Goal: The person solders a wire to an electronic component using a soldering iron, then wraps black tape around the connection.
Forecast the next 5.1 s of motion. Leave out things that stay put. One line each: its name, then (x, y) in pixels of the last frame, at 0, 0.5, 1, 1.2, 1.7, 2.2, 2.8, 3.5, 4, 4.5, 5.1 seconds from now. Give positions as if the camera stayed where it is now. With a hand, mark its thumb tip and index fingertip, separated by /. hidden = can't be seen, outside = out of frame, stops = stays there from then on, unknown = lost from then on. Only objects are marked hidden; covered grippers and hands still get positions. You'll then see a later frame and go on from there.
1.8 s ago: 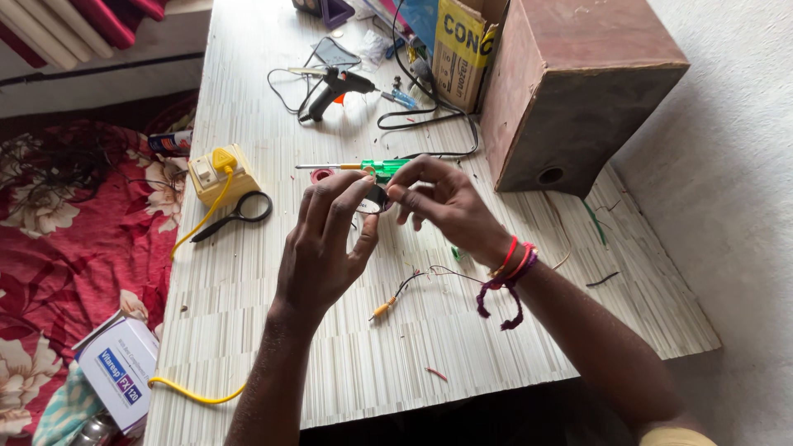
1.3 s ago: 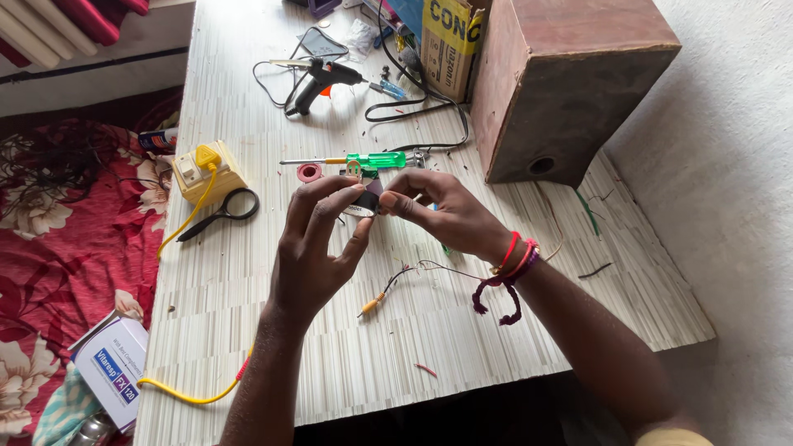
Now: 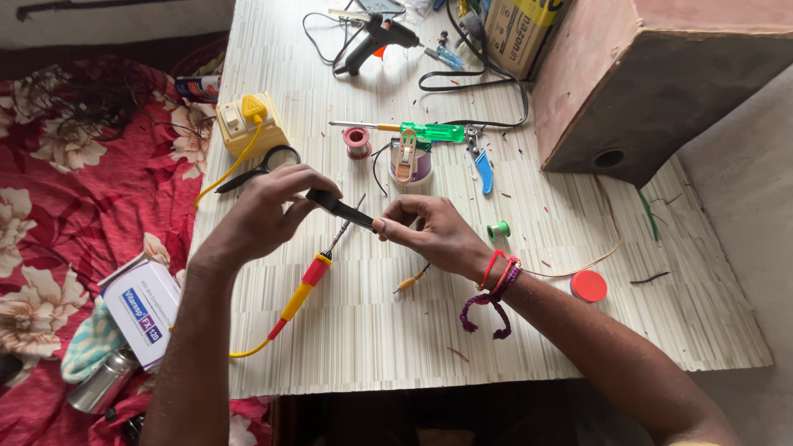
roll of black tape: (322, 198) (318, 201) (320, 204) (321, 204) (332, 200) (399, 229) stops
thin wire with yellow plug: (424, 269) (424, 269) (424, 269) (424, 269) (424, 269) (424, 269) (468, 251) (469, 243) stops
piece of black tape: hidden hidden hidden hidden (401, 217) (465, 229) (457, 231) (458, 237) (456, 237) (457, 238) (462, 232)
left hand: (327, 204)/(336, 192) (335, 212)/(337, 202) (340, 216)/(340, 206) (340, 217)/(340, 205) (342, 212)/(341, 203) (442, 255)/(432, 220) (457, 233)/(457, 226) (464, 246)/(462, 235) (463, 248)/(461, 236) (466, 248)/(462, 238) (467, 247)/(454, 216)
right hand: (378, 227)/(384, 235) (372, 229)/(383, 237) (369, 232)/(384, 236) (369, 232)/(385, 236) (419, 219)/(430, 226) (482, 238)/(488, 235) (483, 226)/(493, 221) (478, 245)/(484, 231) (482, 245)/(486, 230) (482, 244)/(485, 230) (483, 249)/(478, 219)

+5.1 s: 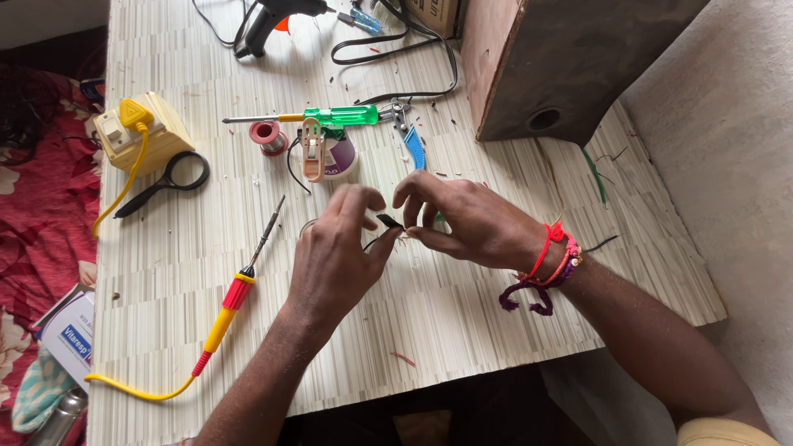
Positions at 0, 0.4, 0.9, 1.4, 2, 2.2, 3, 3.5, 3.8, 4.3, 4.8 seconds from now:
thin wire with yellow plug: (403, 232) (405, 221) (398, 221) (396, 219) (396, 218) (396, 218) (398, 205) (396, 206) (397, 208) (406, 204) (406, 203)
piece of black tape: (389, 222) (393, 211) (390, 203) (389, 194) (394, 201) (387, 195) (397, 202) (393, 205) (395, 207) (399, 201) (397, 199)
left hand: (398, 237)/(377, 207) (390, 225)/(366, 193) (387, 226)/(365, 193) (382, 223)/(365, 194) (382, 223)/(366, 196) (382, 222)/(366, 199) (391, 217)/(382, 207) (390, 217)/(388, 216) (390, 219)/(387, 221) (389, 219)/(367, 204) (397, 222)/(397, 210)
right hand: (412, 238)/(402, 207) (411, 226)/(413, 207) (403, 226)/(403, 212) (401, 228)/(396, 210) (401, 225)/(402, 198) (404, 224)/(399, 206) (406, 204)/(403, 191) (403, 208)/(403, 194) (405, 213)/(397, 187) (413, 207)/(420, 185) (415, 202)/(423, 188)

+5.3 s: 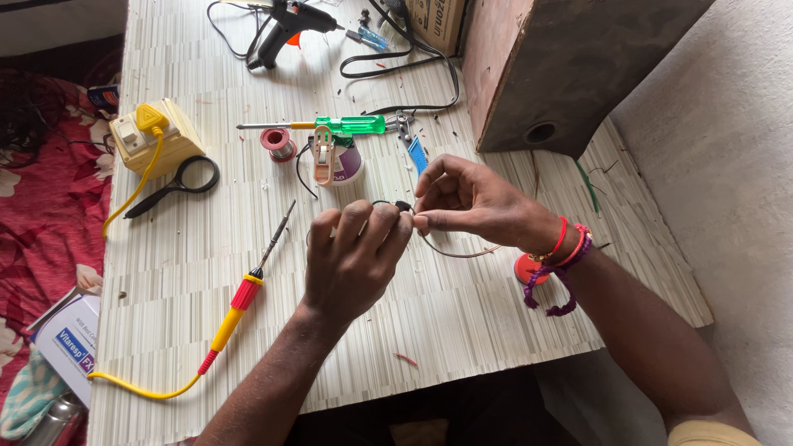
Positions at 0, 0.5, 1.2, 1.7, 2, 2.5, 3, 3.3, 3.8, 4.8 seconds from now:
left hand: (405, 223)/(401, 214) (399, 245)/(406, 236) (404, 221)/(409, 210) (398, 218)/(400, 210) (399, 223)/(397, 220) (401, 239)/(400, 234) (402, 240)/(400, 239) (398, 237)/(399, 229) (405, 219)/(363, 163) (409, 220)/(387, 170)
right hand: (421, 223)/(418, 199) (420, 217)/(434, 195) (422, 205)/(431, 190) (418, 216)/(433, 199) (418, 220)/(433, 196) (419, 224)/(438, 202) (423, 224)/(442, 203) (421, 224)/(428, 198) (423, 222)/(410, 184) (414, 205)/(415, 201)

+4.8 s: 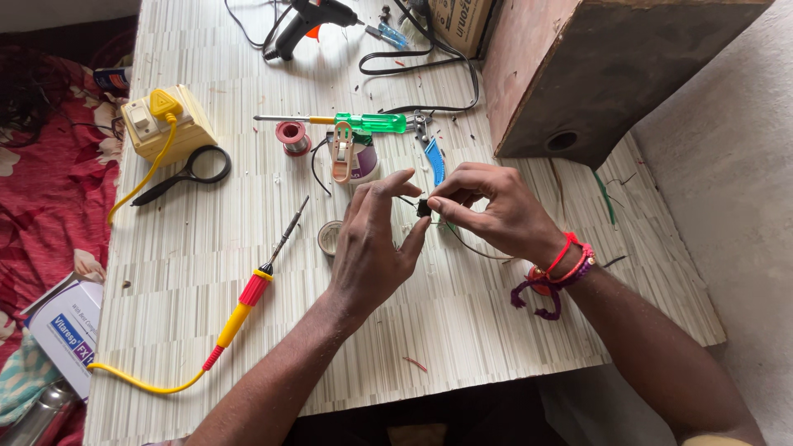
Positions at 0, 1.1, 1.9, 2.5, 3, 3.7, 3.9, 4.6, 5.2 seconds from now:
piece of black tape: (424, 208) (420, 211) (413, 202) (409, 193) (414, 207) (416, 209) (417, 214) (425, 218) (420, 209)
left hand: (427, 223)/(410, 172) (431, 223)/(413, 199) (402, 200)/(403, 198) (400, 211)/(393, 190) (414, 214)/(399, 199) (419, 221)/(400, 187) (418, 225)/(403, 189) (423, 227)/(419, 208) (414, 212)/(411, 210)
right hand: (432, 208)/(433, 203) (432, 200)/(431, 187) (430, 214)/(421, 183) (433, 206)/(416, 189) (424, 205)/(419, 201) (427, 204)/(420, 204) (426, 206)/(422, 206) (432, 211)/(426, 226) (432, 210)/(427, 215)

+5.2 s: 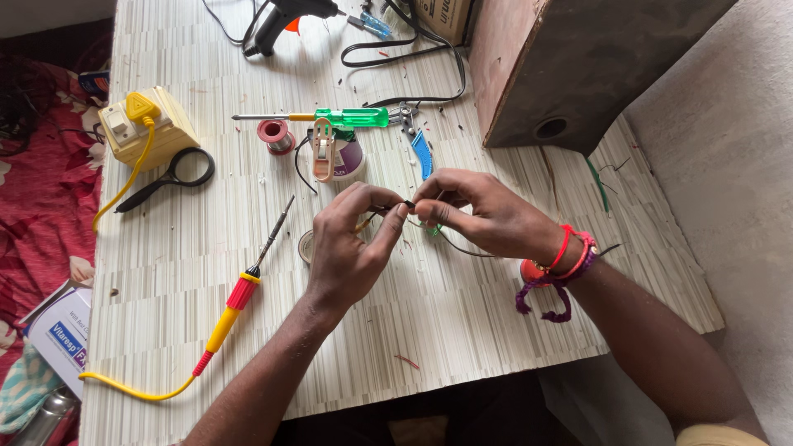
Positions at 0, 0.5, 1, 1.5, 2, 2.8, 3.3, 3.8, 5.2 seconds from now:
roll of black tape: (306, 248) (306, 248) (306, 248) (306, 248) (316, 250) (329, 254) (364, 249) (360, 249) (313, 245)
thin wire with yellow plug: (409, 207) (404, 204) (409, 206) (406, 207) (409, 186) stops
piece of black tape: (409, 206) (403, 201) (409, 203) (405, 205) (409, 184) stops
left hand: (403, 208)/(399, 206) (398, 206)/(392, 194) (404, 212)/(401, 203) (398, 209)/(397, 203) (394, 208)/(392, 187) (342, 245)/(314, 240) (354, 275)/(349, 260) (368, 275)/(351, 264) (345, 267)/(315, 246)
right hand: (421, 206)/(416, 212) (413, 217)/(417, 206) (413, 213)/(417, 200) (411, 215)/(413, 201) (420, 189)/(426, 179) (451, 145)/(449, 141) (400, 247)/(399, 210) (381, 258)/(380, 236) (367, 265)/(371, 255)

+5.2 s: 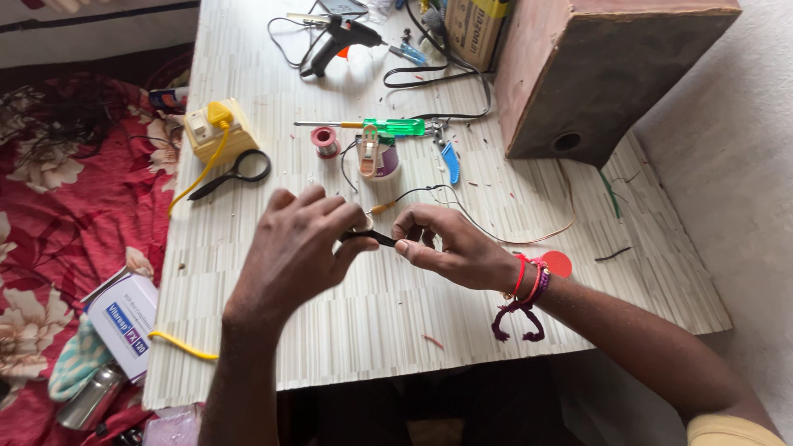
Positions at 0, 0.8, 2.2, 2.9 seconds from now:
roll of black tape: (356, 228) (295, 196) (295, 197) (307, 218)
left hand: (379, 252)/(354, 232) (319, 206)/(310, 195) (314, 204)/(307, 202) (322, 232)/(313, 220)
right hand: (399, 251)/(401, 244) (346, 220)/(355, 219) (344, 221)/(356, 219) (390, 217)/(396, 212)

